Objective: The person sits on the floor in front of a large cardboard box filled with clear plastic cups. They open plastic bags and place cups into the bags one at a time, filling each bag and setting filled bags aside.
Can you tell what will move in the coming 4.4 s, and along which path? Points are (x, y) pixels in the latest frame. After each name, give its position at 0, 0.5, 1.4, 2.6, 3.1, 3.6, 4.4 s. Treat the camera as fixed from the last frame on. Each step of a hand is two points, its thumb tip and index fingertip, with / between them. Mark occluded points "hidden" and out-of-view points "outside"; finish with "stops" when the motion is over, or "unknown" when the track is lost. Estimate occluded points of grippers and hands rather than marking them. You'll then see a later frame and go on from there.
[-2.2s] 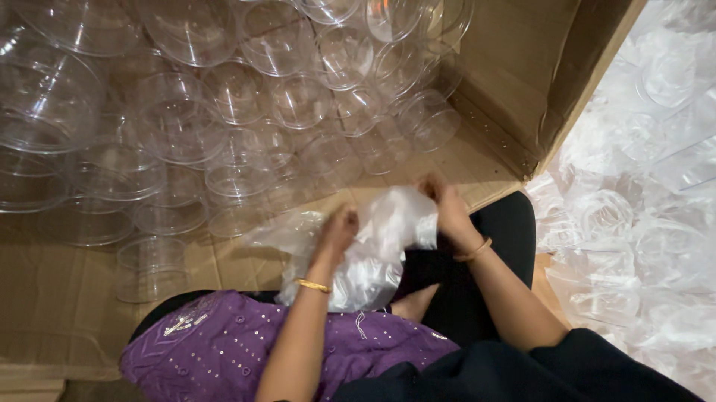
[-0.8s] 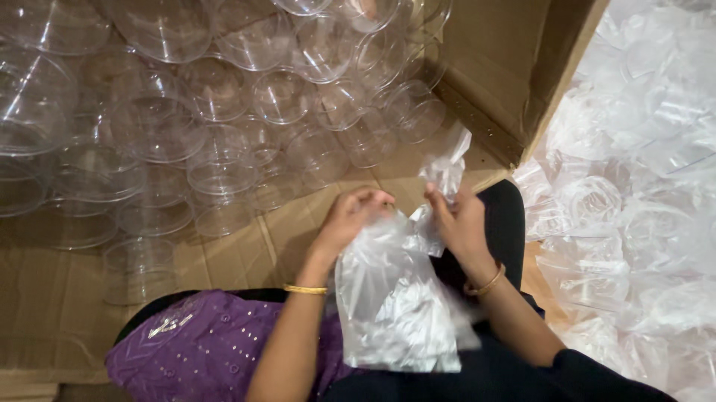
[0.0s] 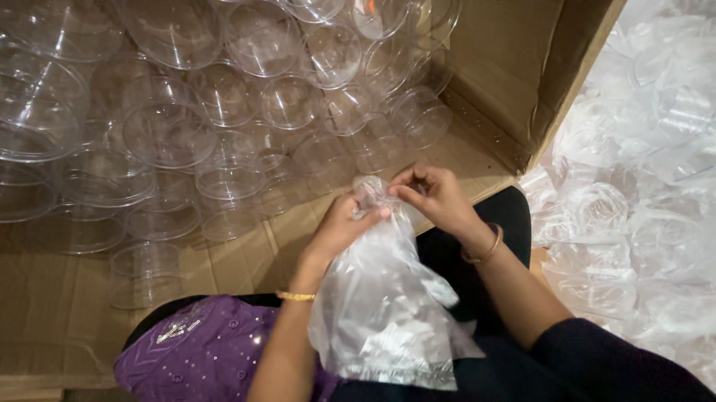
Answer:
bunch of clear plastic bags: (383, 296) (367, 302) (367, 237) (407, 314) (445, 289) (437, 300) (401, 310)
clear plastic bag: hidden (375, 257) (390, 203) (427, 241) (573, 188) hidden hidden
clear plastic cup: (420, 116) (420, 116) (420, 116) (434, 217) (578, 184) hidden hidden
left hand: (386, 209)/(387, 195) (354, 202)/(364, 207) (366, 145)/(362, 133) (401, 184)/(397, 186) (423, 186)/(425, 178) (412, 185)/(414, 186) (346, 209)/(340, 220)
right hand: (397, 190)/(397, 181) (402, 198)/(400, 208) (418, 152)/(421, 150) (465, 193)/(424, 194) (631, 201)/(621, 197) (427, 228)/(432, 200) (475, 185)/(456, 200)

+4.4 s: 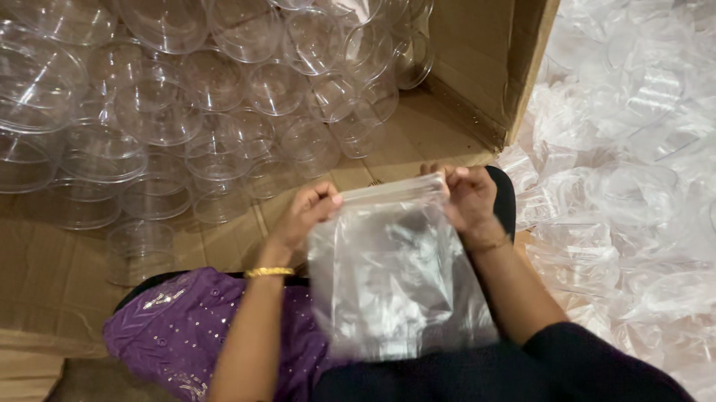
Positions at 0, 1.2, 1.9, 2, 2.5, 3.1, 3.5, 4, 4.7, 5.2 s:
bunch of clear plastic bags: (392, 296) (355, 273) (416, 255) (421, 257) (416, 250) (407, 251) (408, 260) (380, 281) (316, 265) (346, 306)
clear plastic bag: (392, 246) (381, 171) (659, 176) hidden hidden hidden hidden hidden hidden hidden
clear plastic bag: hidden hidden hidden hidden hidden hidden hidden (361, 235) (332, 197) (356, 237)
clear plastic cup: (358, 132) (384, 182) (660, 175) hidden hidden hidden hidden hidden hidden hidden
clear plastic cup: (310, 148) (310, 148) (310, 148) (310, 148) (310, 148) (310, 148) (310, 148) (310, 148) (310, 148) (342, 190)
left hand: (337, 197)/(332, 208) (358, 189)/(359, 187) (399, 157)/(410, 155) (405, 159)/(417, 156) (404, 204)/(397, 176) (379, 193)/(384, 188) (372, 197)/(379, 198) (302, 188)/(308, 203) (300, 171)/(298, 169) (318, 192)/(319, 183)
right hand: (459, 168)/(442, 184) (410, 177)/(412, 172) (646, 185)/(664, 167) (553, 197)/(574, 168) (427, 202)/(431, 196) (406, 197)/(402, 188) (408, 188)/(405, 198) (396, 191)/(399, 205) (347, 136)/(345, 132) (372, 174)/(367, 159)

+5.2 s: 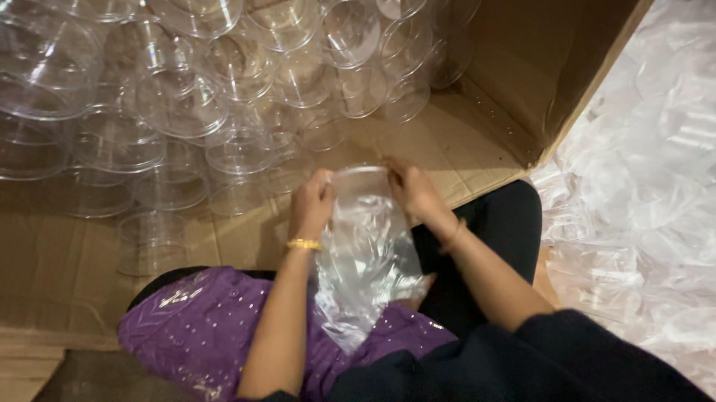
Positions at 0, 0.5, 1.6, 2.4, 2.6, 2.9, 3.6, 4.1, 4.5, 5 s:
bunch of clear plastic bags: (352, 301) (383, 281) (415, 259) hidden hidden hidden hidden hidden hidden hidden
clear plastic bag: (367, 234) (366, 214) hidden hidden hidden hidden hidden hidden hidden hidden
clear plastic bag: hidden hidden hidden (327, 200) (318, 193) (369, 225) (403, 197) (411, 230) (700, 166) hidden
clear plastic bag: hidden hidden hidden (441, 342) (441, 342) (441, 342) (441, 342) (441, 342) (462, 356) (367, 283)
clear plastic cup: (361, 190) (373, 201) hidden hidden hidden hidden hidden hidden hidden hidden
clear plastic cup: hidden hidden hidden hidden (306, 172) (341, 187) (362, 189) (405, 191) (703, 155) hidden
left hand: (331, 185)/(332, 175) (345, 184)/(345, 178) (360, 179)/(375, 191) (281, 185)/(275, 191) (273, 176)/(270, 170) (303, 175)/(301, 173) (320, 166)/(325, 175) (380, 156)/(376, 158) (432, 353)/(477, 337) (375, 223)/(373, 212)
right hand: (389, 172)/(384, 156) (384, 172)/(368, 178) (411, 192)/(405, 189) (343, 151)/(342, 150) (312, 136)/(313, 130) (364, 164)/(362, 153) (375, 172)/(359, 170) (448, 190)/(427, 192) (689, 188)/(690, 187) (392, 208)/(387, 172)

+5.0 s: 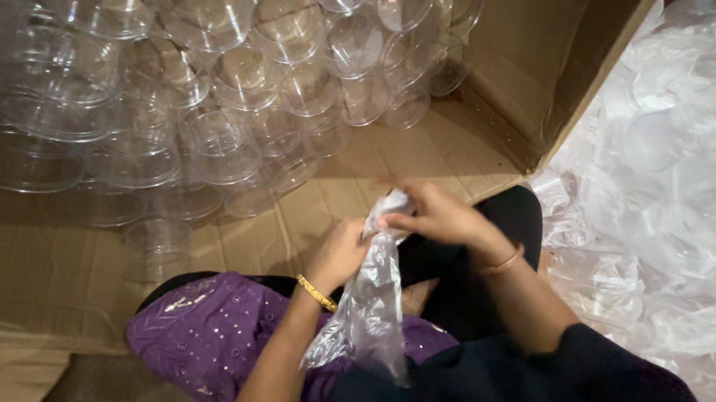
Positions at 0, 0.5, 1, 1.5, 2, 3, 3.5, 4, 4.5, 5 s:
clear plastic bag: (369, 290) (328, 210) (359, 281) (367, 280) (355, 264) (376, 225) (362, 221) (442, 220) hidden hidden
clear plastic cup: hidden hidden (295, 168) (295, 168) (295, 168) (354, 200) (357, 207) (448, 209) hidden hidden
left hand: (377, 230)/(376, 219) (339, 180)/(363, 180) (332, 189)/(354, 181) (348, 206)/(347, 190) (334, 205)/(340, 205) (323, 196)/(321, 188) (332, 207)/(332, 201) (371, 190)/(368, 181) (378, 252)/(366, 201) (374, 239)/(373, 202)
right hand: (394, 216)/(389, 180) (377, 275)/(362, 262) (353, 204)/(353, 181) (368, 201)/(367, 182) (374, 193)/(372, 205) (379, 184)/(368, 163) (376, 192)/(373, 186) (502, 183)/(487, 174) (489, 240)/(489, 231) (371, 232)/(371, 215)

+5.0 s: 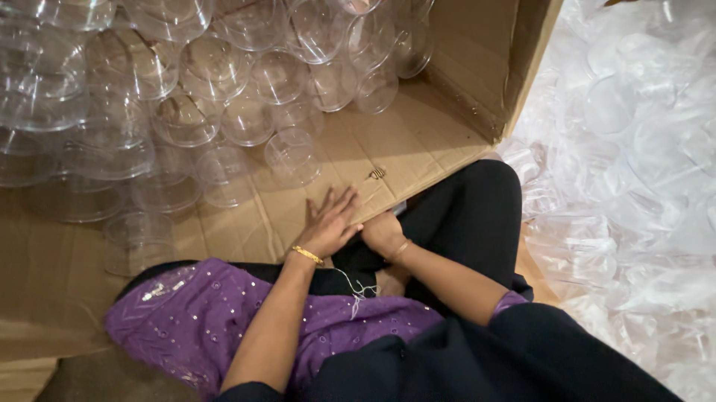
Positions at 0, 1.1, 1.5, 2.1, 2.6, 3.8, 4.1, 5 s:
packet of white plastic bags: hidden (342, 228) (408, 223) (383, 207) (372, 230) (356, 237) (358, 236) (393, 264)
left hand: (360, 228)/(356, 192) (364, 188)/(357, 149) (367, 212)/(370, 170) (321, 178)/(332, 180) (317, 217)/(314, 206) (298, 217)/(304, 214) (300, 217)/(307, 213) (349, 286)/(360, 264)
right hand: (358, 223)/(357, 206) (366, 229)/(348, 222) (475, 197)/(469, 191) (372, 253)/(366, 239) (388, 235)/(363, 226) (347, 239)/(315, 220) (328, 230)/(304, 217) (426, 98)/(426, 90)

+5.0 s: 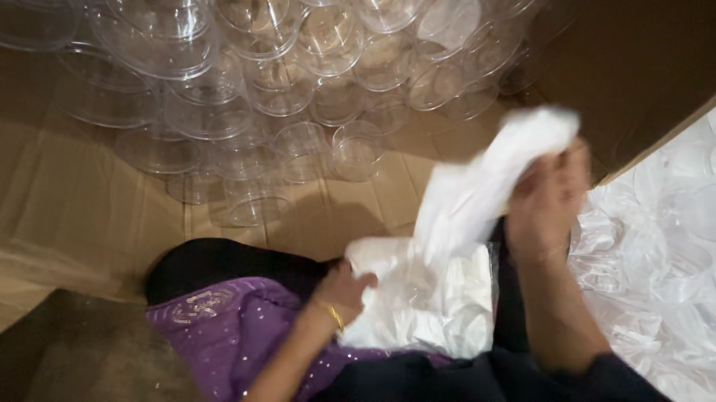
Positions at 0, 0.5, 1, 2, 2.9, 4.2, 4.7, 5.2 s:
clear plastic cup: (358, 150) (358, 150) (358, 150) (358, 150) (358, 150) (408, 210) hidden hidden
bunch of white plastic bags: (487, 184) (372, 194) (352, 259) (364, 258) (367, 259) (372, 259) (218, 263) (228, 255)
thin translucent plastic bag: hidden hidden hidden hidden (387, 215) (401, 227) hidden hidden
left hand: (361, 299)/(379, 280) (324, 155)/(350, 177) (352, 195)/(356, 194) (351, 169)/(355, 174) (339, 180)/(332, 191) (382, 176)/(377, 177) (150, 175)/(134, 165) (182, 180)/(116, 147)
right hand: (540, 153)/(543, 143) (368, 259)/(367, 242) (377, 184)/(370, 180) (387, 173)/(381, 168) (452, 161)/(431, 133) (424, 174)/(387, 198) unknown

